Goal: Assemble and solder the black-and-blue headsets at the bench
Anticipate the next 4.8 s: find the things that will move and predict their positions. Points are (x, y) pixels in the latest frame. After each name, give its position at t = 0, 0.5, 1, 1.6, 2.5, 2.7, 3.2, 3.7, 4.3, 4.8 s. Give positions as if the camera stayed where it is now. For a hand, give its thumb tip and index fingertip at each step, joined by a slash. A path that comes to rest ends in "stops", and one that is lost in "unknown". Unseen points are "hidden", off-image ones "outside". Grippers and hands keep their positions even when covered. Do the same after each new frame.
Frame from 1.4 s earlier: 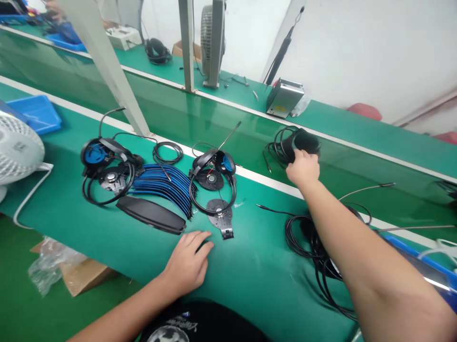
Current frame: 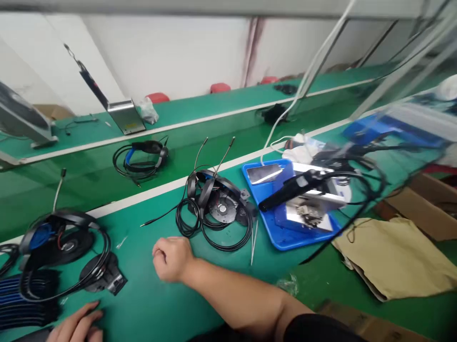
black-and-blue headset with double wire band: (63, 245) (63, 245) (63, 245) (63, 245) (26, 302) outside outside outside (132, 330) outside
round black earcup cover plate: (102, 274) (102, 274) (102, 274) (102, 274) (142, 272) (142, 259) (171, 287) (57, 325) stops
round black earcup cover plate: (70, 246) (70, 246) (70, 246) (70, 246) (67, 249) (107, 263) (181, 290) (181, 290) (186, 284) (187, 279)
right hand: (154, 259)/(152, 260) (166, 253)/(170, 256) (165, 265)/(166, 274) (154, 262)/(159, 251) (138, 289)/(149, 245) (141, 300)/(171, 233) (188, 270)/(196, 259) (158, 266)/(162, 258) (177, 269)/(177, 245) (178, 268)/(181, 245)

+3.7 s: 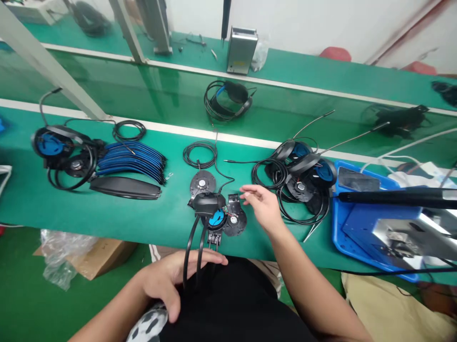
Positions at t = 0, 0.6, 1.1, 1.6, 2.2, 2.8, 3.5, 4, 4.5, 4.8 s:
black-and-blue headset with double wire band: (207, 223) (216, 220) (218, 224) (219, 224) (223, 221) stops
round black earcup cover plate: (203, 185) (203, 185) (203, 185) (203, 185) (203, 185) (220, 186) (216, 184) stops
round black earcup cover plate: (234, 219) (238, 218) (241, 216) (251, 213) (244, 214) stops
left hand: outside/(221, 272) (203, 228)/(209, 232) (207, 233)/(213, 238) (207, 235)/(214, 241) (207, 166)/(209, 164) (213, 178)/(224, 181) (229, 188)/(229, 193) (194, 190)/(207, 174) (202, 218)/(201, 221) (140, 197)/(149, 187)
right hand: (244, 194)/(239, 190) (238, 205)/(243, 189) (241, 204)/(248, 191) (251, 209)/(252, 210) (244, 240)/(237, 236) (246, 241)/(237, 235) (244, 242)/(236, 237) (250, 242)/(243, 236) (246, 240)/(244, 237) (253, 241)/(250, 235)

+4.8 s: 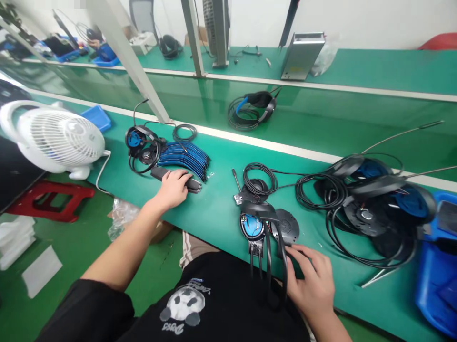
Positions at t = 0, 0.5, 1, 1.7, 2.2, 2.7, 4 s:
black-and-blue headband strap: (176, 180) (212, 183) outside (350, 272) (411, 286) (411, 283) (407, 280)
left hand: (186, 187)/(193, 180) (225, 217)/(242, 226) unknown
right hand: (289, 260)/(287, 252) (331, 274)/(342, 246) (387, 292)/(372, 283) (331, 282)/(322, 274) (366, 278)/(364, 284) (366, 276)/(361, 278) (375, 278)/(372, 282)

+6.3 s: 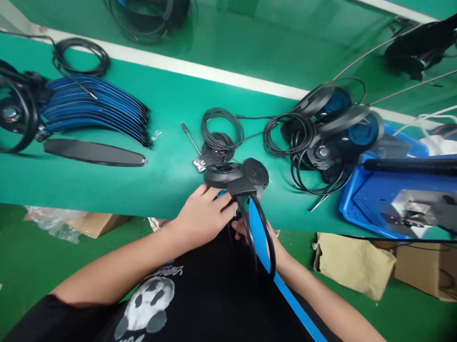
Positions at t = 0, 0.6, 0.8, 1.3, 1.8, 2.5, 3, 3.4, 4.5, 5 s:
black-and-blue headset with double wire band: (234, 199) (234, 200) (234, 199) (236, 198) (236, 198) (236, 198) (238, 200) (236, 198) (234, 195) (233, 188)
round black earcup cover plate: (256, 176) (255, 178) (254, 179) (255, 175) (255, 169) (260, 186) (250, 210) (242, 205) (226, 196) (225, 195)
black-and-blue headband strap: (278, 280) (277, 280) (277, 278) (282, 274) (281, 267) (296, 279) (290, 289) (279, 291) (275, 282) (276, 281)
right hand: (228, 223)/(238, 235) (230, 227)/(241, 234) (231, 227)/(241, 235) (235, 228)/(243, 236) (239, 227)/(240, 234) (268, 218)/(270, 222) (264, 244)/(256, 242) (247, 230)/(247, 233) (230, 216)/(245, 225) (230, 215)/(243, 226)

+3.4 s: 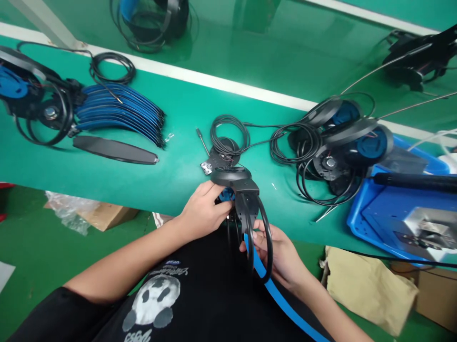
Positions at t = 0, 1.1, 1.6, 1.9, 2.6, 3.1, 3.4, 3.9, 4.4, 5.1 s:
black-and-blue headset with double wire band: (239, 199) (240, 197) (239, 191) (237, 193) (238, 195) (238, 195) (239, 196) (245, 200) (244, 211) (241, 232)
round black earcup cover plate: (245, 207) (230, 198) (230, 197) (229, 196) (227, 195) (227, 195) (226, 194) (233, 201) hidden hidden
black-and-blue headband strap: (276, 294) (273, 286) (273, 284) (271, 285) (271, 280) (269, 278) (267, 277) (263, 294) (226, 251) (149, 162)
left hand: (228, 207)/(229, 209) (214, 198)/(219, 196) (210, 190)/(217, 175) (213, 191)/(218, 181) (212, 193)/(218, 182) (215, 193)/(220, 183) (218, 195)/(223, 181) (233, 204)/(233, 182) unknown
right hand: (248, 231)/(248, 235) (233, 217)/(246, 227) (232, 216)/(245, 229) (232, 211)/(244, 225) (235, 204)/(239, 219) (234, 206)/(238, 197) (233, 206)/(235, 189) (241, 185)/(241, 192) unknown

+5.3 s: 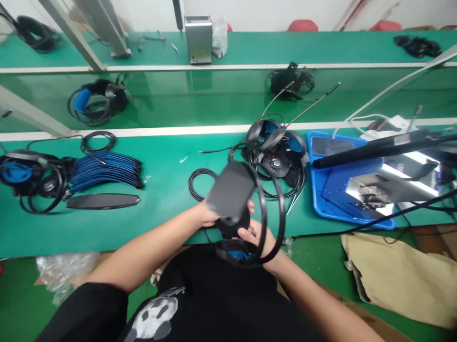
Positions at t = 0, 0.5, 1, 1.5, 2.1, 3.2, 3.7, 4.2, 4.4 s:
black-and-blue headset with double wire band: (243, 223) (249, 207) (247, 205) (246, 205) (250, 205) (248, 206) (242, 209) (272, 212) (274, 210)
black-and-blue headband strap: (231, 190) (248, 196) (231, 231) (219, 236) (221, 240) (222, 239) (217, 242) (254, 241) (254, 242)
black electric screwdriver: (386, 148) (386, 148) (386, 148) (386, 148) (386, 148) (394, 149) outside outside outside
left hand: (246, 211)/(247, 196) (249, 200)/(252, 193) (243, 189)/(250, 190) (251, 193)/(253, 194) (254, 194)/(254, 195) (252, 196)/(253, 192) (256, 200)/(254, 192) (285, 203)/(278, 196) (284, 202)/(278, 198)
right hand: (238, 228)/(236, 233) (250, 176)/(250, 168) (247, 206)/(238, 209) (244, 171)/(244, 175) (241, 175)/(240, 172) (363, 159)/(413, 152) outside outside outside

